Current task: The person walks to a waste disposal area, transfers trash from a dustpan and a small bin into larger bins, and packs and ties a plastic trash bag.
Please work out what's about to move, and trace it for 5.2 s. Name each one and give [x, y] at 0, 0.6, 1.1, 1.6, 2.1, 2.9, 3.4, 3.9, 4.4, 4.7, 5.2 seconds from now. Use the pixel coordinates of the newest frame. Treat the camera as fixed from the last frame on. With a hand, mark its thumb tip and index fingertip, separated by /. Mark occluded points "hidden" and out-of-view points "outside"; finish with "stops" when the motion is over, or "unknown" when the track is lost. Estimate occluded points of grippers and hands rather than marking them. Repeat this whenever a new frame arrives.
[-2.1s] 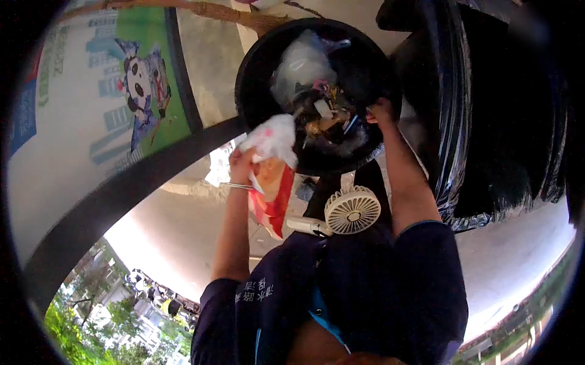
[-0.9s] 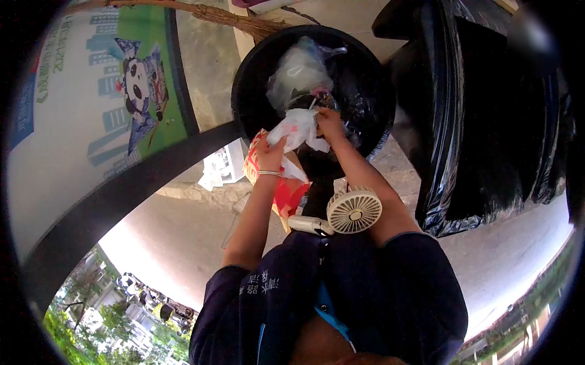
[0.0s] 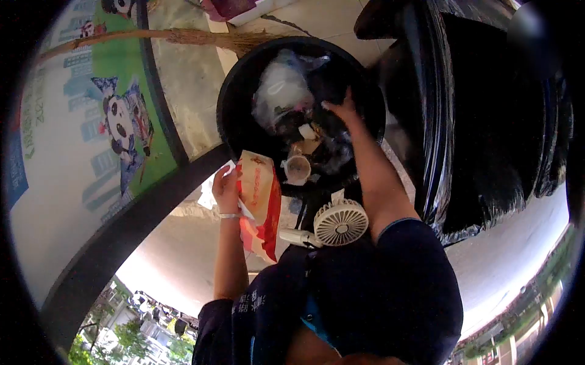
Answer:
red and cream printed bag: [259, 203] [264, 193] [255, 194] [240, 205] [246, 152] [221, 132] [219, 93] [209, 162] [224, 186] [230, 187] [229, 171]
large black plastic trash bag: [331, 87] [295, 113] [313, 114] stops
green and white tote bag: hidden hidden hidden hidden hidden [424, 78] [424, 78] [424, 78] [424, 78] [415, 78] [430, 97]
left hand: [235, 173]/[231, 167] [245, 161]/[243, 156] [232, 168]/[230, 163] [176, 170]/[187, 164] [169, 171]/[180, 151] [235, 151]/[219, 132] [250, 131]/[233, 110] [224, 183]/[210, 171] [236, 210]/[219, 196] [241, 212]/[217, 194] [238, 195]/[218, 180]
right hand: [325, 104]/[340, 85] [287, 141]/[280, 126] [330, 120]/[341, 110] [341, 132]/[348, 109] [279, 148]/[275, 140] [253, 172]/[243, 120] [273, 123]/[269, 69] [406, 78]/[415, 73] [401, 98]/[403, 83] [401, 91]/[402, 87] [432, 92]/[434, 84]

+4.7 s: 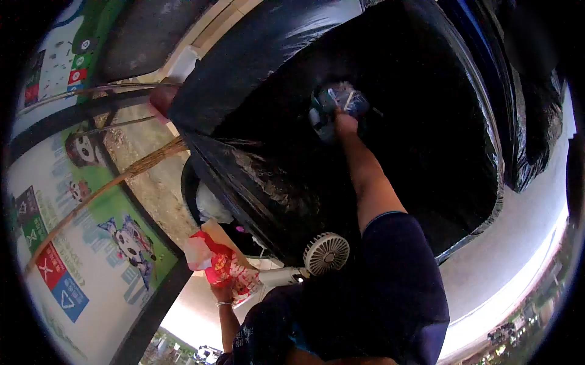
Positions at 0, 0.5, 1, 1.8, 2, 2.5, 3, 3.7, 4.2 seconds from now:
red and cream printed bag: [220, 262] [217, 250] [220, 244] [247, 248] [246, 254] [221, 238] [191, 205] [148, 242] [143, 249]
green and white tote bag: [333, 109] [339, 138] [343, 250] [269, 159] [247, 188] [151, 179] stops
left hand: [233, 278]/[213, 269] [229, 265]/[212, 258] [234, 258]/[219, 253] [257, 260]/[246, 257] [255, 267]/[246, 265] [236, 256]/[232, 251] [218, 215]/[207, 207] [179, 252]/[161, 233] [175, 256]/[161, 228]
right hand: [339, 117]/[340, 111] [356, 114]/[356, 103] [418, 207]/[421, 133] [301, 137]/[304, 122] [267, 194]/[250, 186] [272, 206]/[254, 187] [238, 222]/[240, 211] [409, 218]/[415, 201] [419, 236]/[416, 230]

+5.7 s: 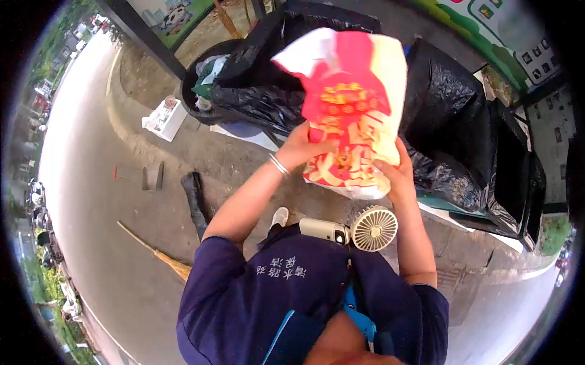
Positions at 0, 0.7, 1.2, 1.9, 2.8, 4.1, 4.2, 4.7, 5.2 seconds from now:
red and cream printed bag: [352, 109] [459, 118] [548, 234] [544, 235] [544, 233] [544, 246] [544, 247] [554, 247] [546, 286]
green wheelie bin with black liner: [507, 169] [507, 169] [507, 169] [507, 169] [507, 169] [514, 161] [514, 165] [507, 176] [504, 226]
left hand: [335, 146]/[333, 126] [221, 110]/[218, 111] [402, 118]/[391, 110] [543, 148]/[545, 143] [559, 200]/[560, 197] [544, 218]/[545, 212] [542, 222]/[545, 217] [524, 238]/[520, 233] [502, 296]/[500, 290]
right hand: [374, 163]/[386, 136] [434, 178]/[452, 154] [538, 248]/[537, 244] [541, 241]/[539, 241] [541, 240]/[540, 241] [538, 257]/[538, 256] [538, 258]/[537, 255] [547, 256]/[547, 249] [540, 282]/[545, 276]

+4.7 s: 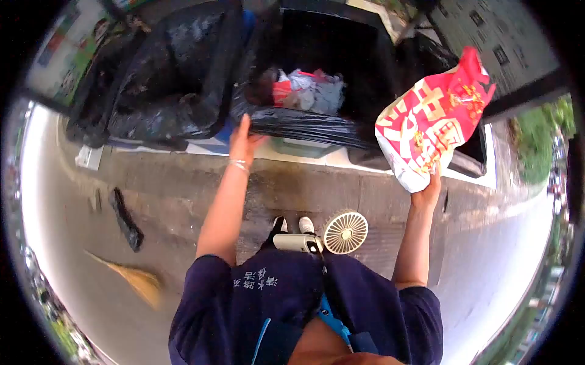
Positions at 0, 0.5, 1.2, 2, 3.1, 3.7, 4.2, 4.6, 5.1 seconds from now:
red and cream printed bag: [433, 120] [430, 188] [230, 61] [249, 57] stops
green wheelie bin with black liner: [320, 87] [340, 152] [336, 149] [347, 148] [282, 273] [224, 268] [180, 257] [162, 246] [169, 242]
left hand: [246, 118]/[252, 118] [294, 261]/[294, 248] [274, 234]/[271, 224] [268, 221]/[275, 216] [202, 322]/[200, 304] [197, 336]/[197, 329] [160, 321]/[162, 315] [124, 289]/[128, 284] [178, 333]/[182, 335]
right hand: [436, 163]/[431, 150] [421, 228]/[438, 209] [268, 87]/[252, 74] [391, 221]/[395, 211] [290, 333]/[295, 327] [255, 327]/[254, 319] [204, 300]/[206, 293] [175, 299]/[181, 295] [184, 299]/[188, 292]

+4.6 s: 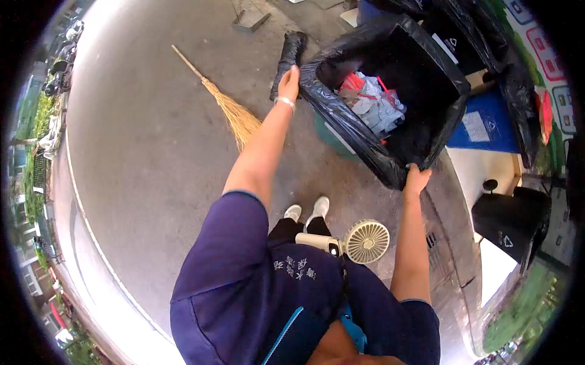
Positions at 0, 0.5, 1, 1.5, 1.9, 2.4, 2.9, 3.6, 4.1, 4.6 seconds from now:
large black plastic trash bag: hidden hidden hidden hidden hidden outside outside outside outside [487, 4]
green and white tote bag: hidden outside outside outside outside outside outside outside outside [437, 17]
green wheelie bin with black liner: [384, 100] [391, 105] [394, 105] [395, 108] [398, 101] stops
left hand: [294, 67]/[296, 71] [231, 211]/[233, 219] [218, 77]/[218, 77] [209, 76]/[207, 80] [227, 30]/[226, 33] outside outside outside unknown
right hand: [413, 164]/[422, 167] [412, 175]/[424, 171] [414, 172]/[427, 172] [416, 157]/[431, 172] [409, 2]/[429, 4] outside/[403, 5] outside/[412, 2] outside unknown

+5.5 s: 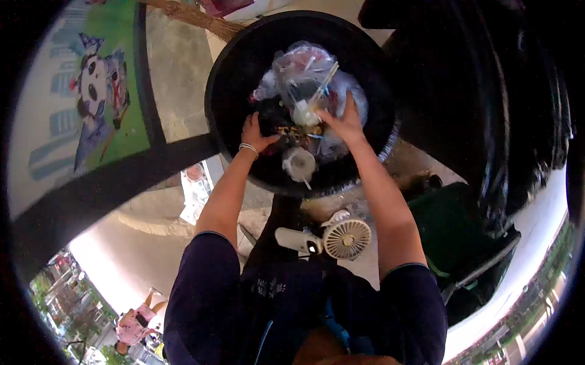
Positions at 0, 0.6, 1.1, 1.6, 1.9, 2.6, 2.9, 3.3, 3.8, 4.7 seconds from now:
clear bag of food containers and chopsticks: [306, 84] [323, 103] [397, 163] [495, 339] [461, 308] hidden hidden hidden hidden hidden
small black plastic trash bag: [272, 119] [275, 108] [246, 132] [505, 350] [490, 316] hidden hidden hidden hidden hidden
knotted clear bag with carton and pink trash: [288, 62] [288, 62] [288, 62] [288, 62] [288, 62] [293, 61] [288, 65] [279, 72] [218, 69] hidden
clear bag of white and red trash: [350, 99] [350, 99] [350, 99] [350, 99] [350, 99] [339, 82] [333, 75] [334, 77] [458, 177] [456, 273]
left hand: [277, 140]/[255, 110] [274, 126]/[259, 119] [234, 129]/[216, 114] unknown
right hand: [319, 115]/[352, 92] [341, 111]/[342, 101] [430, 181]/[444, 170] [490, 360]/[498, 357] [455, 328]/[459, 323] [339, 112]/[362, 90] [332, 87]/[351, 78] [338, 85]/[338, 80] [498, 262]/[508, 218] [449, 301]/[459, 301]

